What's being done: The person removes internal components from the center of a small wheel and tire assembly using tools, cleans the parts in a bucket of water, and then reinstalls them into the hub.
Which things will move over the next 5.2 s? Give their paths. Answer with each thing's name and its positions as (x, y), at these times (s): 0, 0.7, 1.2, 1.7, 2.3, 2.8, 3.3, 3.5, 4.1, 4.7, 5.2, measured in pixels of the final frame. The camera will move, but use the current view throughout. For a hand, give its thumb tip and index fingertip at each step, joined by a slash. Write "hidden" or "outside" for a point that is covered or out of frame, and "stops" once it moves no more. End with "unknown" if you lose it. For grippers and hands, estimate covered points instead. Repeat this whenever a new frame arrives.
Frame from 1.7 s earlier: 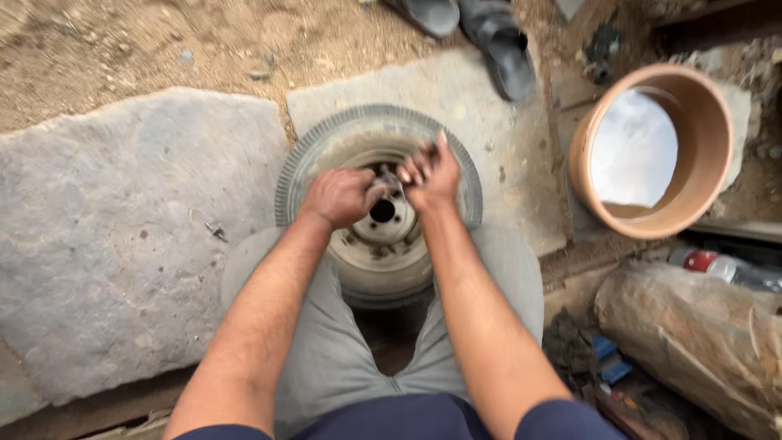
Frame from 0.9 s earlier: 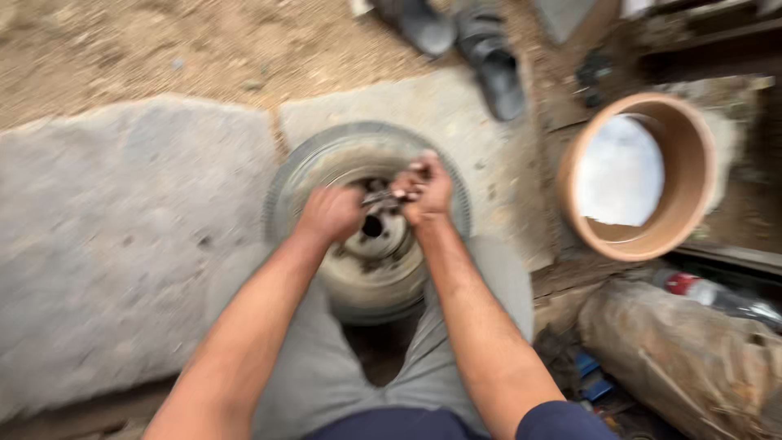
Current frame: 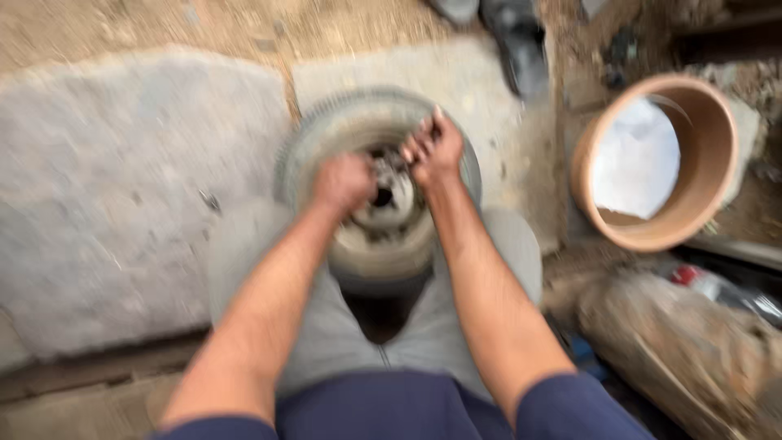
metal socket wrench with crossbar: (390, 165) (404, 181) (401, 172) (411, 173) (405, 160) (401, 161) (404, 154) (399, 154) (402, 156) (401, 138) (395, 119)
left hand: (373, 173)/(367, 170) (393, 182)/(397, 173) (391, 177)/(401, 167) (396, 185)/(405, 172) (404, 179)/(402, 167) (410, 169)/(398, 161) (386, 164)/(420, 120) (395, 164)/(379, 136) (415, 153)/(405, 109) (423, 144)/(425, 146) (398, 119)/(399, 97)
right hand: (442, 107)/(430, 129) (446, 129)/(447, 124) (458, 103)/(443, 119) (494, 122)/(472, 119) (466, 92)/(453, 83) (431, 71)/(415, 77) (407, 144)/(384, 172) (388, 136)/(390, 158) (398, 152)/(418, 152) (398, 145)/(416, 141) (395, 125)/(407, 125)

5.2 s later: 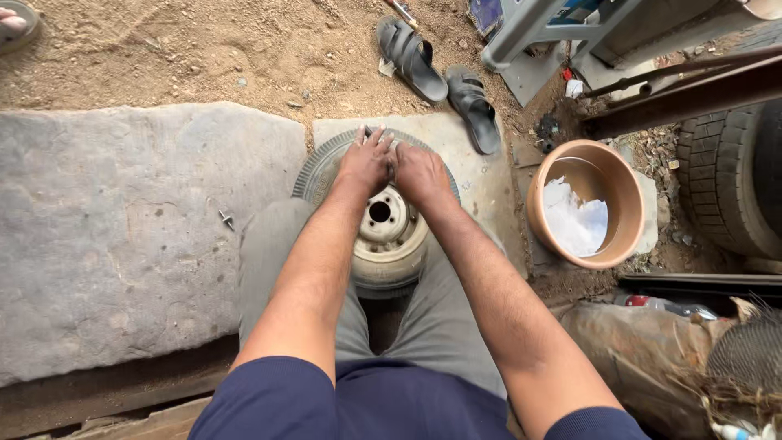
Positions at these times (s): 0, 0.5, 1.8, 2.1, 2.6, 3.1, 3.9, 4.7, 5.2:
metal socket wrench with crossbar: (391, 159) (392, 179) (386, 159) (382, 161) (383, 159) (383, 162) (397, 169) (412, 186) (413, 173)
left hand: (392, 163)/(392, 149) (390, 181)/(383, 178) (388, 160)/(389, 154) (387, 164)/(390, 155) (391, 165)/(388, 159) (377, 154)/(373, 150) (334, 150)/(329, 149) (394, 179)/(389, 156) (411, 194)/(413, 174)
right hand: (394, 157)/(402, 159) (391, 165)/(404, 166) (392, 153)/(397, 155) (395, 155)/(390, 148) (390, 163)/(383, 149) (389, 159)/(399, 155) (403, 152)/(418, 155) (416, 170)/(433, 177) (415, 168)/(425, 170)

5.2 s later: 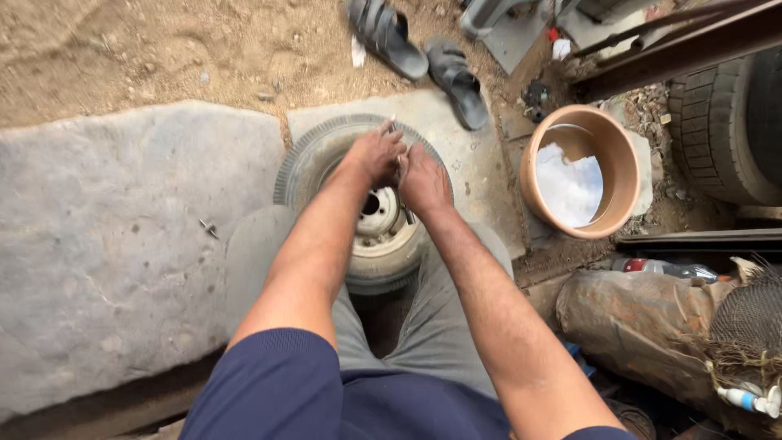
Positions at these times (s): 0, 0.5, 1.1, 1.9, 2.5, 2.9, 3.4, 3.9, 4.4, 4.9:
metal socket wrench with crossbar: (401, 161) (365, 150) (369, 149) (375, 162) (381, 159) (389, 168) (396, 167) (378, 167) (384, 139) (376, 135)
left hand: (400, 183)/(401, 161) (362, 159)/(353, 151) (390, 157)/(348, 160) (380, 166)/(355, 163) (384, 168)/(356, 166) (384, 174)/(360, 176) (387, 166)/(365, 171) (390, 178)/(383, 184) (382, 157)/(374, 145) (379, 143)/(374, 135)
right hand: (402, 157)/(413, 158) (362, 139)/(364, 124) (438, 156)/(433, 161) (406, 129)/(409, 151) (435, 142)/(424, 149) (423, 126)/(422, 121) (447, 116)/(426, 128) (357, 69)/(352, 84) (380, 130)/(387, 128) (381, 126)/(383, 119)

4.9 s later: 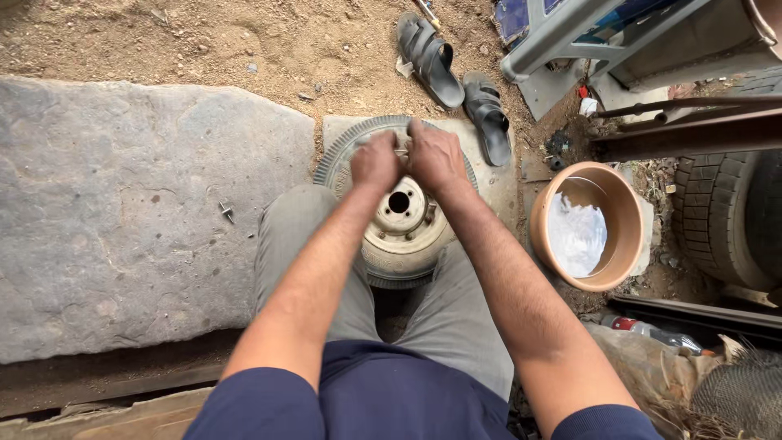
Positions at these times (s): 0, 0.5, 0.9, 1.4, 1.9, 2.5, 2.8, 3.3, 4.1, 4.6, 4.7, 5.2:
metal socket wrench with crossbar: (402, 150) (402, 157) (397, 160) (397, 154) (395, 153) (406, 162) (408, 152) (423, 156) (417, 165) (421, 171) (421, 173) (419, 181)
left hand: (402, 159)/(399, 151) (411, 156)/(407, 163) (403, 162)/(407, 159) (404, 159)/(402, 152) (405, 150)/(401, 151) (411, 147)/(410, 149) (408, 142)/(406, 138) (373, 132)/(373, 128) (407, 167)/(409, 161) (401, 166)/(400, 162) (403, 168)/(398, 160) (421, 185)/(397, 172)
right hand: (410, 144)/(413, 137) (408, 148)/(426, 150) (414, 158)/(405, 149) (400, 161)/(400, 149) (398, 151)/(402, 149) (414, 138)/(424, 135) (420, 148)/(421, 141) (435, 148)/(442, 141) (420, 152)/(443, 158) (461, 160)/(447, 176) (454, 178)/(436, 191) (465, 179)/(453, 191)

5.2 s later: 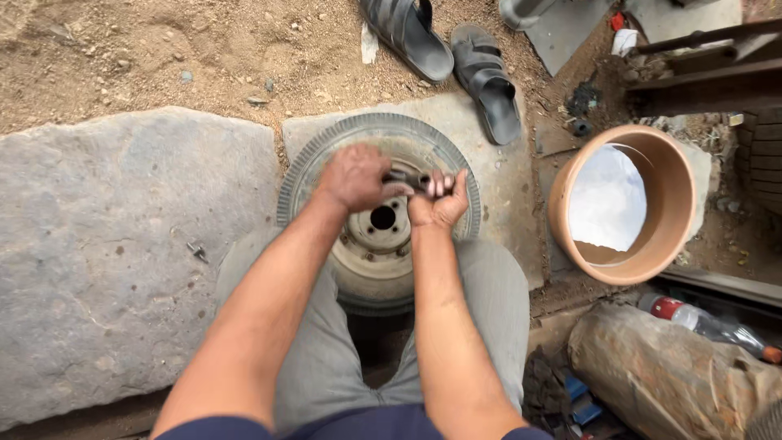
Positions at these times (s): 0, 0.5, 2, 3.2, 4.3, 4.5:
metal socket wrench with crossbar: (409, 180) (407, 201) (384, 175) (373, 203) (378, 167) (381, 171)
left hand: (410, 189)/(383, 173) (406, 202)/(376, 196) (381, 189)/(356, 180) (374, 207)/(344, 208) (379, 159)/(385, 132) (385, 168)/(397, 146)
right hand: (466, 167)/(452, 186) (456, 179)/(449, 204) (394, 154)/(405, 165) (446, 183)/(448, 156) (371, 160)/(382, 156) (374, 174)/(388, 154)

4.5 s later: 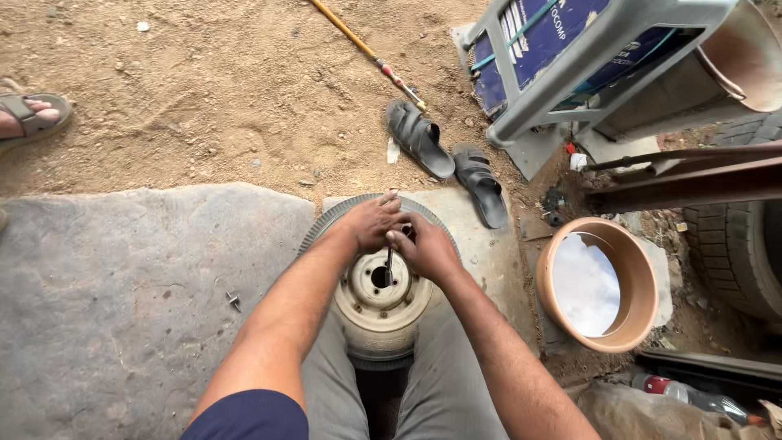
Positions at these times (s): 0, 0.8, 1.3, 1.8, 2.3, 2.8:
left hand: (395, 239)/(406, 221) (392, 235)/(380, 228) (390, 233)/(382, 222) (398, 230)/(395, 234) (396, 227)/(394, 236) (398, 230)/(400, 224)
right hand: (390, 237)/(401, 223) (390, 222)/(403, 222) (389, 234)/(400, 224) (397, 223)/(408, 222) (391, 223)/(407, 220) (390, 231)/(398, 219)

